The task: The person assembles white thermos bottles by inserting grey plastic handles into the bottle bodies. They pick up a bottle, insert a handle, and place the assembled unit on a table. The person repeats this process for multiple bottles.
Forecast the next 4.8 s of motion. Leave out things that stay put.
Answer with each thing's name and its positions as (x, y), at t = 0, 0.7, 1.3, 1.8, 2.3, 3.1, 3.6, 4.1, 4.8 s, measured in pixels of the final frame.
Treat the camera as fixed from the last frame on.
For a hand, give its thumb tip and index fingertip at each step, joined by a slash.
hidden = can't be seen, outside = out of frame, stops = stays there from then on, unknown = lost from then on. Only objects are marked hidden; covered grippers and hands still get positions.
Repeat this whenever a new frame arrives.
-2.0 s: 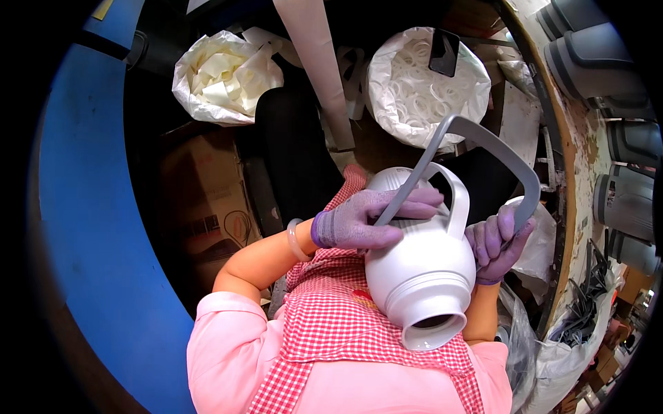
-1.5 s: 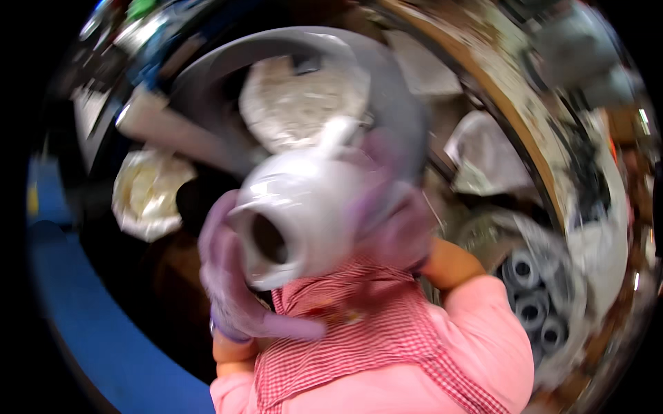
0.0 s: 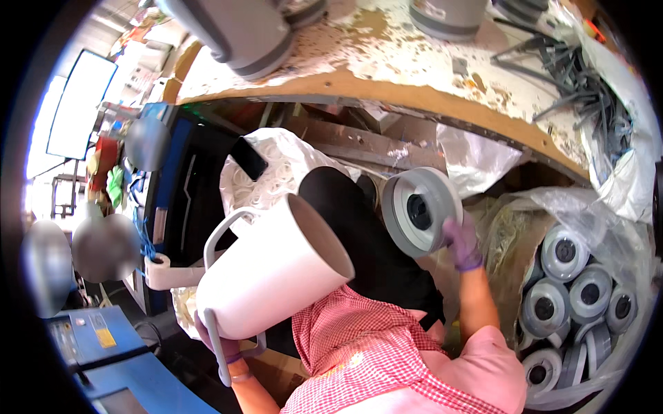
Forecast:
white thermos body: (271, 269) (264, 298) (247, 298) (265, 371) (318, 157) hidden hidden hidden hidden
grey U-shaped handle: (220, 357) (215, 361) (202, 323) (161, 350) (296, 249) hidden hidden hidden hidden
round grey thermos base: (420, 212) (392, 251) (305, 305) (382, 342) hidden hidden hidden hidden hidden
assembled thermos with grey base: (236, 31) (236, 31) (236, 31) (236, 31) (236, 31) (236, 31) outside outside outside
assembled thermos with grey base: hidden (168, 18) (168, 18) (168, 18) (168, 18) (168, 18) (168, 18) (168, 18) outside
left hand: (204, 317)/(201, 301) (203, 331)/(194, 310) (205, 303)/(197, 287) outside/(164, 402) (247, 279)/(269, 253) (211, 313)/(216, 292) (212, 307)/(220, 281) (214, 314)/(223, 287) (214, 315)/(224, 288)
right hand: (437, 224)/(437, 199) (381, 308)/(381, 247) (340, 328)/(312, 314) (296, 266)/(311, 242) (501, 180)/(428, 139) outside (263, 30)/(260, 22) outside outside

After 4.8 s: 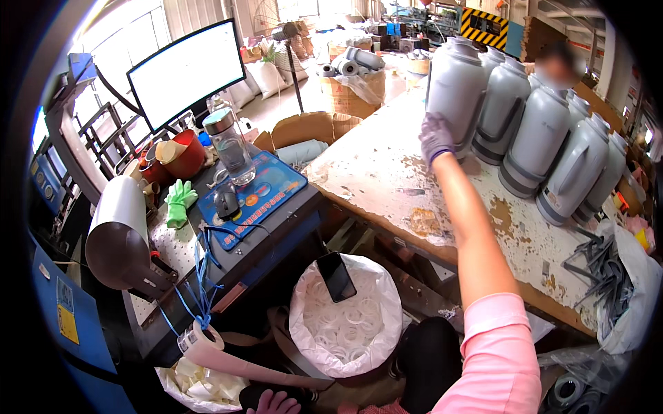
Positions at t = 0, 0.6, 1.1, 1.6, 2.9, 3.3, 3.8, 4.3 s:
assembled thermos with grey base: (454, 98) (494, 121) hidden hidden hidden hidden hidden hidden
left hand: (246, 410)/(270, 390) (307, 375)/(321, 365) (308, 352)/(312, 350) (284, 355)/(275, 353) outside outside outside outside
right hand: (425, 140)/(424, 133) (539, 359)/(552, 344) outside outside (445, 335)/(437, 322) (379, 356)/(372, 353) (376, 331)/(373, 331) (371, 355)/(367, 347)

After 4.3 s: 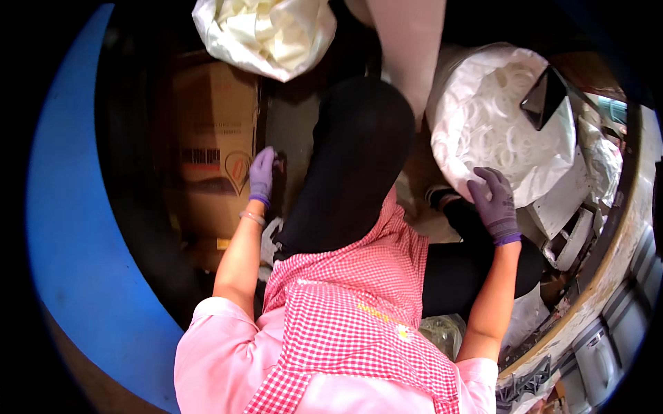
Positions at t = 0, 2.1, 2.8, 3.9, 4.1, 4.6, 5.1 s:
white sack of label backing paper: (265, 31) (265, 25) (273, 46) (255, 16) (260, 16) (255, 16) (249, 5)
left hand: (273, 153)/(275, 150) (284, 54)/(290, 48) (304, 41)/(297, 36) (305, 54)/(301, 37) (317, 49)/(321, 37) (315, 39)/(314, 31) outside
right hand: (474, 184)/(480, 171) (465, 154)/(463, 146) (464, 165)/(467, 152) (315, 40)/(322, 38) (312, 40)/(319, 25) (314, 39)/(320, 27) (403, 88)/(401, 73)

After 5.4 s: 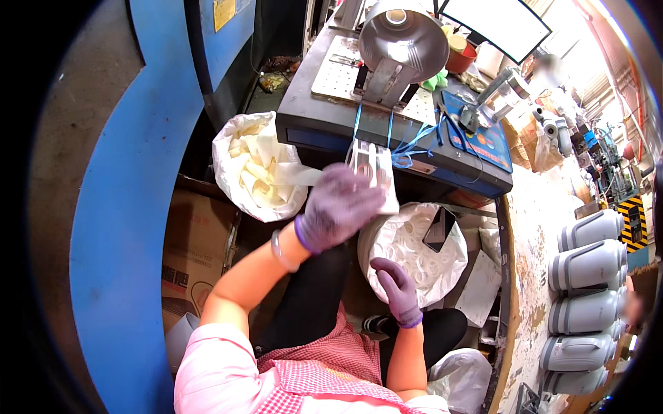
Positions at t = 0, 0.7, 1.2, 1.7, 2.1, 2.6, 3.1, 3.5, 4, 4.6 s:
white thermos body: (180, 338) (191, 331) (210, 255) (394, 351) (452, 389) outside (439, 381) (424, 336) (377, 303) (412, 312)
white plastic sprue piece: hidden hidden hidden (379, 285) (444, 277) (456, 342) (485, 329) hidden hidden hidden
left hand: (370, 211)/(381, 199) (184, 324)/(190, 330) (193, 275)/(216, 262) (267, 306)/(312, 245) (434, 307)/(453, 294) (432, 366)/(452, 337) (429, 362)/(455, 330) (355, 340)/(377, 261) (355, 327)/(360, 272) (407, 328)/(420, 291)
right hand: (381, 274)/(376, 262) (409, 298)/(410, 286) (359, 321)/(356, 306) (427, 345)/(422, 333) (437, 378)/(428, 368) (431, 372)/(445, 349) (495, 320)/(499, 309) (566, 208)/(594, 202) (401, 258)/(404, 255) (402, 324)/(400, 315)

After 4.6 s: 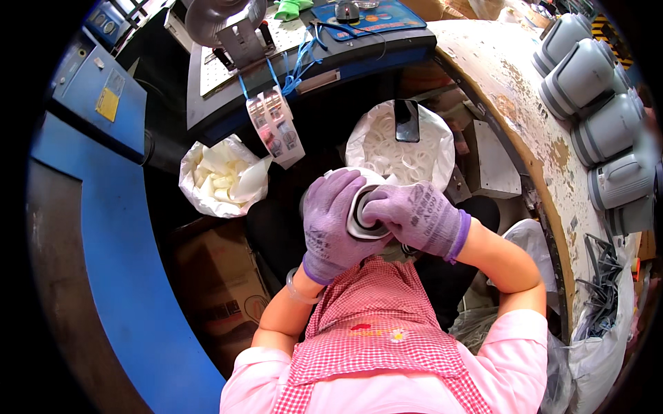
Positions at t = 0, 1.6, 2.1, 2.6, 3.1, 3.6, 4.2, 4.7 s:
white thermos body: (354, 207) (348, 202) (342, 193) (384, 177) (390, 191) (372, 185) (362, 182) (355, 193)
printed label sticker: hidden hidden hidden (507, 186) (497, 154) (459, 134) (429, 126) (432, 138)
left hand: (389, 228)/(367, 182) (341, 263)/(318, 231) (333, 255)/(320, 221) (342, 258)/(309, 217) (351, 271)/(315, 234) (345, 266)/(298, 232) (333, 264)/(291, 233) (266, 255)/(251, 213)
right hand: (379, 227)/(370, 218) (276, 126)/(281, 126) (311, 188)/(314, 180) (521, 202)/(519, 200) (513, 171)/(508, 170) (479, 149)/(476, 152) (452, 143)/(452, 156) (486, 200)/(474, 202)

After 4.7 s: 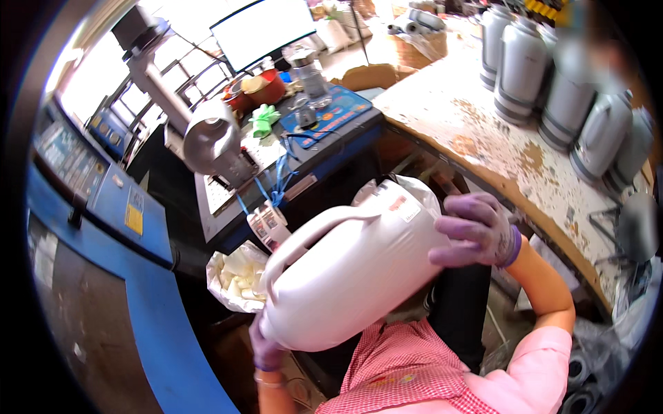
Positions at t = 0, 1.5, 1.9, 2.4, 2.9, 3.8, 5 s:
white thermos body: (350, 271) (237, 267) (352, 321) (387, 298) (409, 303) (418, 325) (392, 353)
grey U-shaped handle: hidden hidden hidden hidden (599, 223) (459, 194) (369, 261)
left hand: (285, 332)/(270, 301) (271, 336)/(252, 322) (287, 316)/(291, 259) (320, 309)/(311, 245) (368, 310)/(357, 254) (387, 352)/(387, 330) (356, 323)/(365, 319)
right hand: (447, 245)/(425, 253) (265, 214)/(252, 185) (389, 336)/(364, 286) (607, 255)/(613, 263) (605, 227)/(604, 223) (455, 257)/(449, 244) (413, 307)/(396, 284)

